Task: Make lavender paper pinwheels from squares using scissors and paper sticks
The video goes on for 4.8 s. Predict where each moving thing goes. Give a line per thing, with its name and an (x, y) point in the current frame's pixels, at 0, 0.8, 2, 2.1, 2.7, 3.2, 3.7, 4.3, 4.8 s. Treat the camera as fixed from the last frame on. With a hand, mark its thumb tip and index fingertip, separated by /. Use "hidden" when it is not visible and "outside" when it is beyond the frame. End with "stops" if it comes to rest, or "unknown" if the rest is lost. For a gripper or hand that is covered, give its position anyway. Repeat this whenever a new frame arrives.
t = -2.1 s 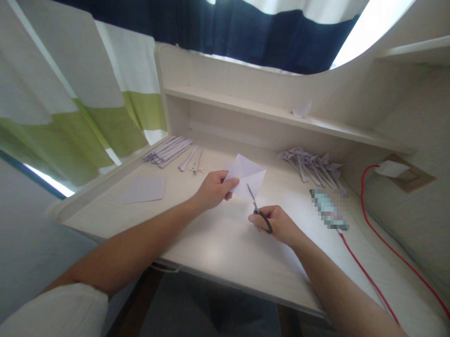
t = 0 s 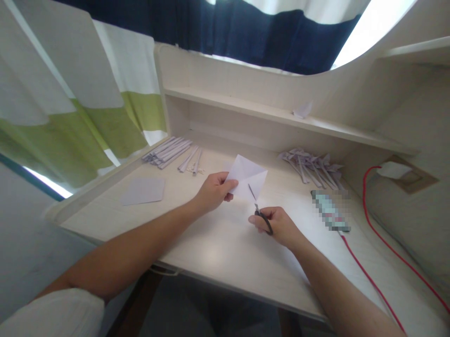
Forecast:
creased lavender paper square: (246, 177) (247, 177) (247, 178) (247, 178) (248, 194) (257, 198) (254, 194) (240, 169) (244, 174)
black-handled scissors: (257, 209) (259, 208) (258, 210) (258, 210) (288, 191) (282, 196) (278, 199) (257, 212) (255, 213)
left hand: (238, 181)/(237, 187) (239, 182)/(237, 189) (237, 183)/(235, 190) (237, 183)/(235, 190) (236, 197)/(235, 199) (251, 201)/(248, 203) (247, 196)/(243, 202) (233, 172)/(229, 179) (236, 178)/(233, 185)
right hand: (249, 218)/(261, 229) (249, 218)/(260, 229) (250, 220)/(261, 230) (249, 219)/(260, 230) (270, 198)/(272, 192) (265, 201)/(265, 206) (259, 205)/(260, 208) (248, 222)/(251, 228) (247, 225)/(257, 232)

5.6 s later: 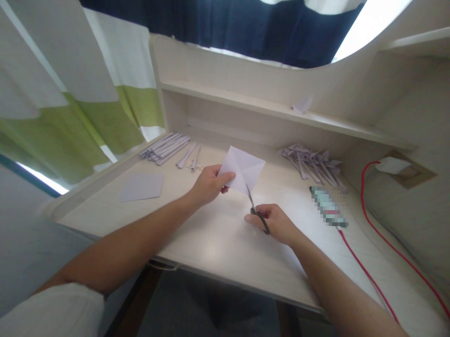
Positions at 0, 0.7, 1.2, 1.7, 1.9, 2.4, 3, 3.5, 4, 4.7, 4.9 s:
creased lavender paper square: (242, 169) (240, 170) (244, 174) (243, 173) (244, 174) (244, 176) (244, 176) (244, 175) (235, 166) (253, 194) (253, 193)
black-handled scissors: (255, 209) (255, 208) (255, 208) (255, 206) (255, 206) (255, 207) (256, 206) (255, 207) (271, 196) (279, 191) (280, 192)
left hand: (235, 174)/(231, 182) (234, 174)/(229, 182) (237, 179)/(231, 187) (236, 179)/(231, 187) (235, 179)/(231, 187) (236, 182)/(231, 189) (236, 182)/(231, 190) (236, 181)/(231, 189) (226, 172)/(226, 175) (247, 197)/(245, 198) (248, 199)/(245, 201)
right hand: (246, 218)/(258, 227) (246, 217)/(258, 227) (246, 217)/(258, 226) (246, 216)/(259, 225) (246, 216)/(259, 226) (246, 215)/(259, 225) (246, 215)/(260, 225) (246, 216)/(259, 226) (259, 202)/(267, 213) (262, 198)/(265, 203) (262, 196)/(263, 197)

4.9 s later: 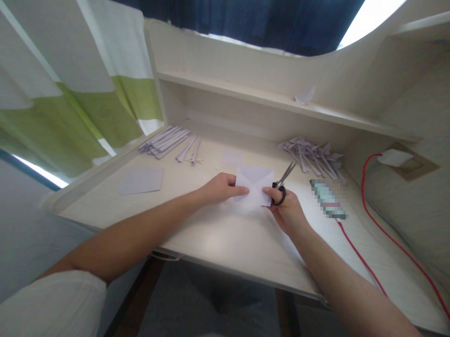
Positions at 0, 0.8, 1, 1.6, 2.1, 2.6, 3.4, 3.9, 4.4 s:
creased lavender paper square: (254, 185) (254, 178) (239, 153) (246, 159) (246, 160) (245, 159) (246, 163) stops
black-handled scissors: (281, 184) (278, 184) (263, 192) (255, 201) (256, 199) stops
left hand: (249, 192)/(246, 193) (245, 180)/(240, 188) (233, 160)/(228, 168) (237, 164)/(230, 176) (237, 165)/(230, 177) (236, 165)/(230, 176) (236, 170)/(230, 180) stops
right hand: (263, 188)/(264, 189) (262, 189)/(262, 195) (252, 199)/(255, 205) (246, 211)/(259, 219) (247, 208)/(259, 218) stops

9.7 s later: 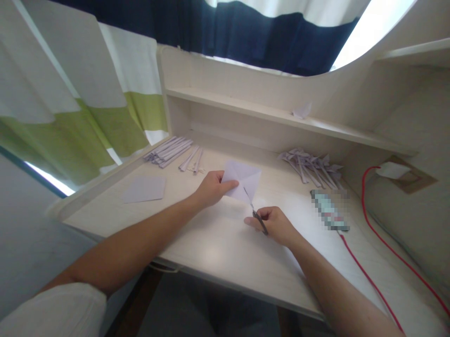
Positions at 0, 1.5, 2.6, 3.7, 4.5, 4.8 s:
creased lavender paper square: (241, 179) (240, 178) (235, 172) (230, 189) (243, 182) (244, 183)
black-handled scissors: (255, 211) (255, 212) (256, 210) (266, 210) (244, 199) (246, 201)
left hand: (238, 183)/(235, 186) (237, 181)/(235, 184) (233, 174)/(231, 177) (227, 191)/(228, 191) (243, 182)/(241, 183) (242, 184)/(242, 185)
right hand: (246, 221)/(258, 230) (246, 220)/(258, 230) (247, 224)/(252, 222) (259, 219)/(273, 223) (243, 196)/(245, 195) (249, 197)/(249, 194)

